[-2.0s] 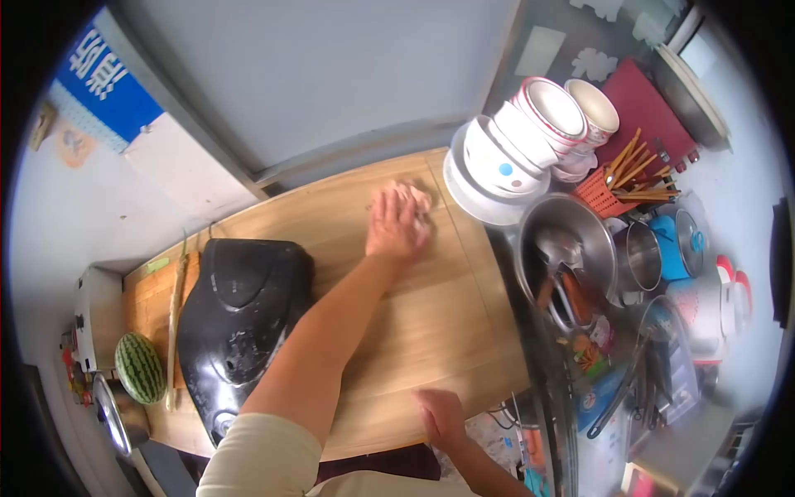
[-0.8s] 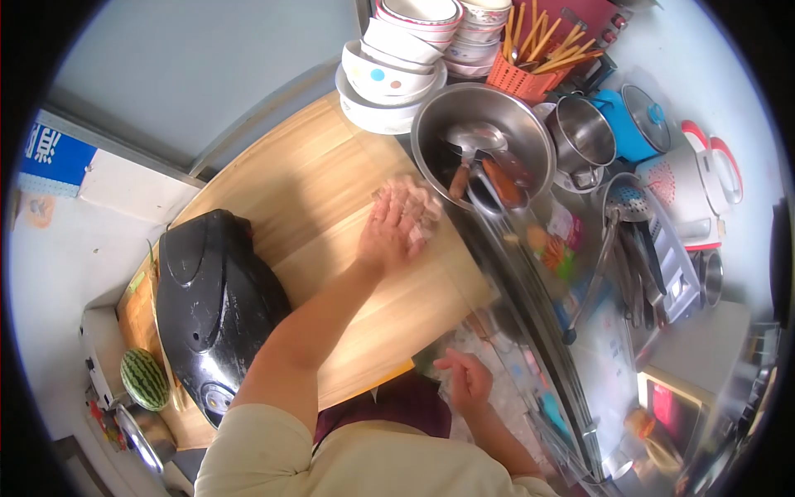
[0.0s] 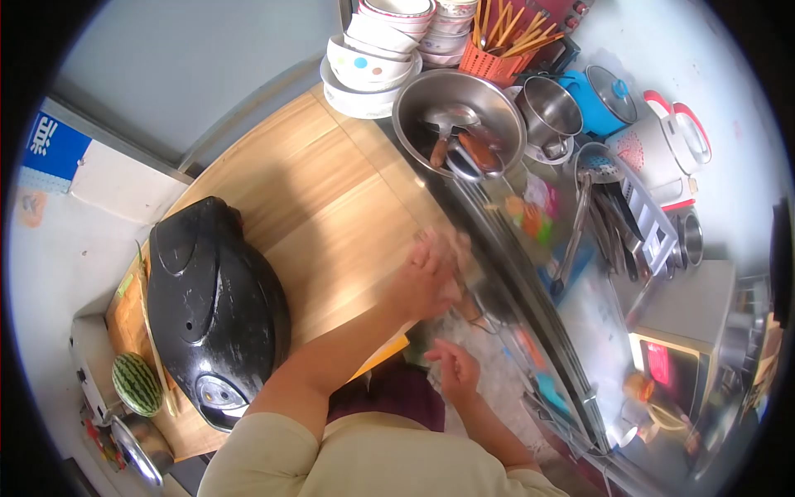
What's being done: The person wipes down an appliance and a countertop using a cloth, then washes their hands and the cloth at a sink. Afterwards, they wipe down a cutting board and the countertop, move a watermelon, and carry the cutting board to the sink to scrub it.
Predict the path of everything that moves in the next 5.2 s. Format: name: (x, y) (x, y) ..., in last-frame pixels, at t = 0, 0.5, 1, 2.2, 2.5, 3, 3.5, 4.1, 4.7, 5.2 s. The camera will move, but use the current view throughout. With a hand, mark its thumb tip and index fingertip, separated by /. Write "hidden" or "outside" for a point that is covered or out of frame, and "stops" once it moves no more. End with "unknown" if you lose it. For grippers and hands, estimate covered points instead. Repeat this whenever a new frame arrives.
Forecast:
pink cleaning cloth: (447, 251) (333, 316) (339, 308) (209, 405) (212, 382) (167, 315) (189, 256) (161, 358) (152, 330) (161, 289)
black electric griddle: (216, 308) (216, 308) (216, 308) (222, 312) (219, 307) (227, 319) (228, 320) (227, 301) (233, 328) (233, 328)
left hand: (446, 300)/(453, 263) (357, 351)/(337, 316) (319, 392)/(319, 369) (216, 414)/(200, 390) (215, 413)/(195, 386) (213, 414)/(193, 387) (216, 412)/(197, 389) (214, 409)/(209, 392) (211, 411)/(205, 399) (209, 409)/(204, 397)
right hand: (443, 352)/(437, 343) (348, 344)/(354, 307) (344, 307)/(355, 272) (214, 403)/(196, 394) (200, 406)/(184, 402) (156, 338)/(152, 341) (151, 230)/(154, 225) (180, 402)/(182, 398) (175, 366)/(177, 357) (169, 316)/(173, 309)

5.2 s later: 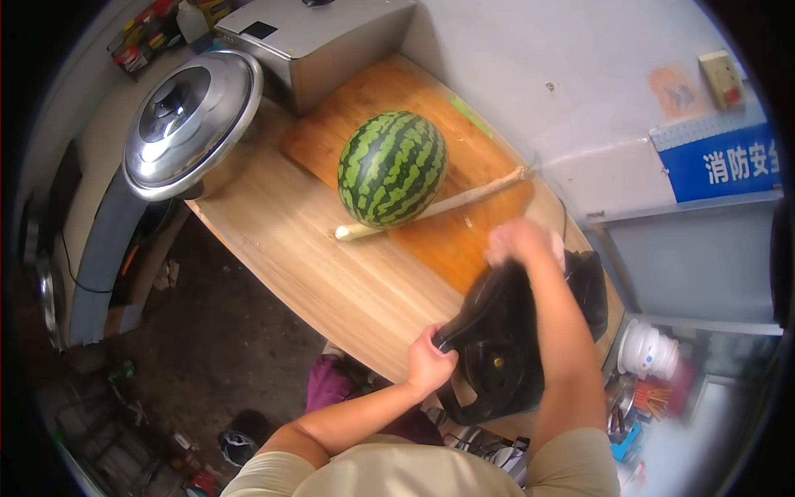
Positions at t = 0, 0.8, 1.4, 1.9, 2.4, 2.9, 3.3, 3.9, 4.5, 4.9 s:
pink cleaning cloth: (547, 248) (556, 401) (528, 420) (519, 407) (570, 380) (585, 390) (590, 337) (611, 298) (571, 380) (592, 368)
black electric griddle: (515, 333) (542, 345) (563, 362) (559, 355) (559, 354) (593, 369) (602, 370) (610, 366) (605, 366) (586, 368)
left hand: (451, 348)/(447, 327) (463, 365)/(463, 336) (473, 381)/(471, 370) (464, 373)/(462, 365) (466, 375)/(461, 366) (572, 384)/(592, 368) (570, 382)/(589, 363) (569, 381)/(587, 360) (572, 376)/(592, 357) (575, 374)/(593, 358)
right hand: (501, 238)/(503, 240) (535, 402)/(542, 398) (533, 421)/(530, 424) (509, 426)/(507, 415) (568, 395)/(565, 390) (569, 401)/(582, 396) (586, 350)/(575, 347) (613, 306)/(609, 298) (555, 393)/(563, 384) (588, 378)/(583, 369)

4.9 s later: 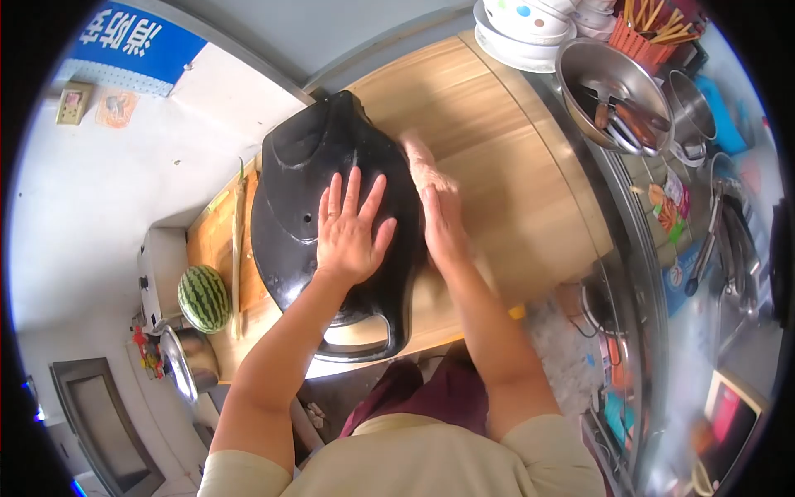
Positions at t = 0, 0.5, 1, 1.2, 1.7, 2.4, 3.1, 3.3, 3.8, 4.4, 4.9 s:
pink cleaning cloth: (422, 168) (414, 317) (396, 347) (352, 361) (357, 353) (307, 328) (282, 364) (279, 367) (296, 282) (262, 230) (272, 289)
black electric griddle: (335, 224) (322, 242) (292, 273) (290, 268) (290, 258) (296, 240) (290, 241) (290, 241) (296, 233) (302, 215) (297, 215)
left hand: (388, 218)/(380, 175) (374, 239)/(375, 204) (308, 337)/(281, 312) (314, 338)/(285, 312) (302, 336)/(303, 303) (319, 327)/(310, 296) (285, 375)/(321, 366) (261, 358)/(274, 335) (312, 324)/(306, 299) (275, 254)/(264, 230) (300, 309)/(284, 293)
right hand: (429, 184)/(421, 183) (399, 338)/(397, 319) (377, 353)/(383, 342) (335, 370)/(335, 357) (350, 320)/(373, 307) (298, 327)/(307, 320) (283, 373)/(286, 353) (285, 403)/(274, 375) (338, 354)/(332, 296) (345, 329)/(342, 307) (346, 327)/(351, 316)

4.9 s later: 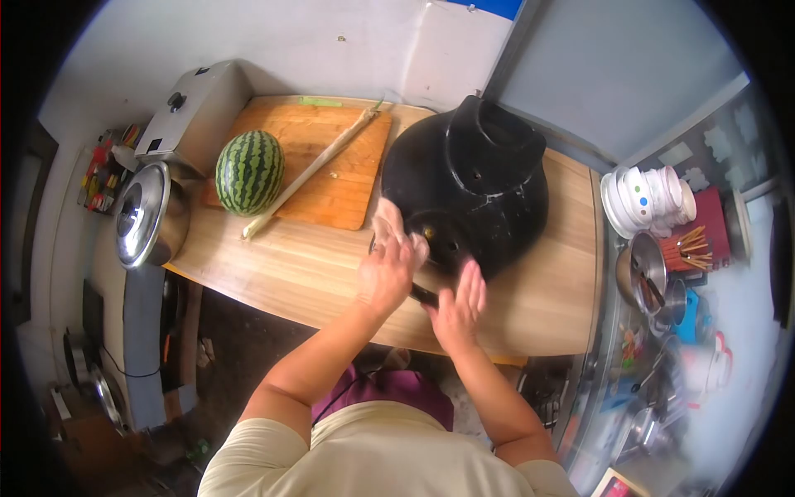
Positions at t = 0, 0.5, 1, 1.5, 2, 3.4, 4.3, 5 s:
pink cleaning cloth: (391, 230) (339, 270) (388, 238) (464, 295) (347, 296) (346, 285) (164, 382) (139, 409)
left hand: (405, 265)/(405, 242) (317, 266)/(321, 257) (402, 258)/(398, 253) (467, 297)/(466, 283) (325, 280)/(329, 268) (339, 292)/(349, 258) (149, 384)/(160, 366) (131, 407)/(133, 405)
right hand: (425, 304)/(445, 299) (426, 302)/(444, 292) (464, 250)/(494, 231) (457, 262)/(483, 241) (442, 306)/(454, 289) (349, 289)/(349, 264) (166, 393)/(157, 370) (137, 412)/(131, 405)

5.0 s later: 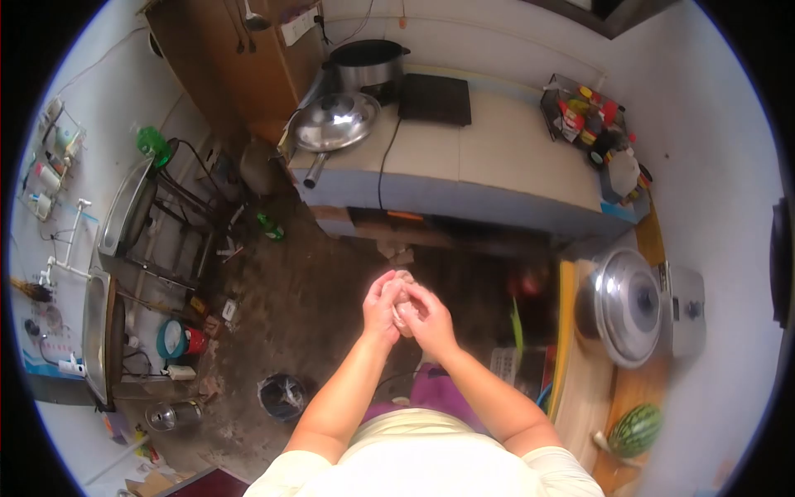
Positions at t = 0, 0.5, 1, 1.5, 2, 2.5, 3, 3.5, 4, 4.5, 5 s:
pink cleaning cloth: (402, 304) (394, 239) (391, 271) (397, 278) (423, 283) (421, 288) (413, 292) (405, 291) (404, 288) (404, 286) (417, 286)
black wok with orange handle: (462, 235) (462, 235) (462, 235) (466, 235) (476, 240) (478, 247) (417, 241) (401, 246) (401, 234) (394, 236) (394, 236)
gray mesh dishcloth: hidden hidden hidden hidden (427, 221) (427, 221) (427, 221) (427, 221) (426, 218) (425, 216) (423, 270)
left hand: (398, 282)/(393, 271) (380, 219)/(371, 217) (378, 260)/(375, 261) (385, 272)/(387, 271) (412, 278)/(418, 277) (412, 283)/(417, 282) (402, 289)/(405, 288) (393, 289)/(399, 287) (394, 286)/(399, 284) (392, 284)/(398, 282) (424, 288)/(410, 275)
right hand: (402, 309)/(406, 288) (415, 235)/(413, 230) (415, 256)/(414, 257) (417, 213)/(415, 212) (453, 256)/(456, 260) (464, 288)/(469, 287) (427, 280)/(431, 278) (399, 244)/(400, 240) (406, 220)/(403, 223) (430, 229)/(437, 225) (433, 274)/(435, 269)

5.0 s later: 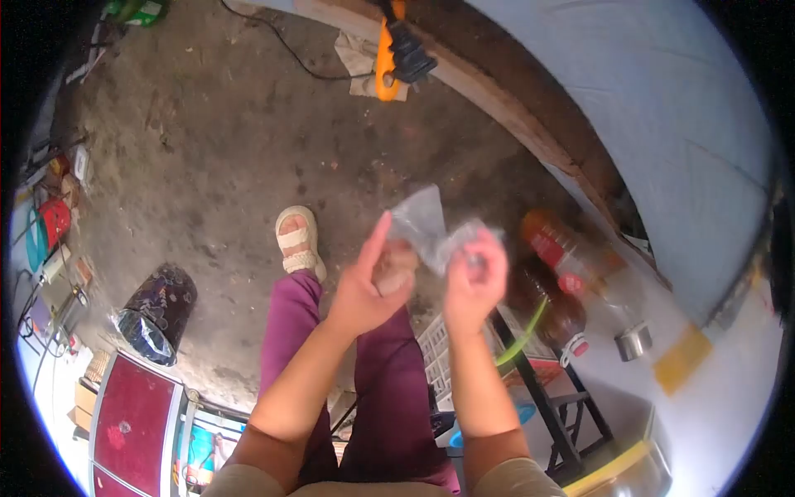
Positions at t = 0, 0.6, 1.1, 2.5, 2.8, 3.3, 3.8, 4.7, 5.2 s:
pink cleaning cloth: (395, 268) outside outside hidden hidden hidden hidden hidden hidden
gray mesh dishcloth: (435, 230) (361, 496) hidden hidden hidden hidden hidden hidden hidden
left hand: (413, 282)/(387, 215) outside/(305, 468) outside unknown
right hand: (457, 252)/(471, 245) outside/(350, 479) unknown

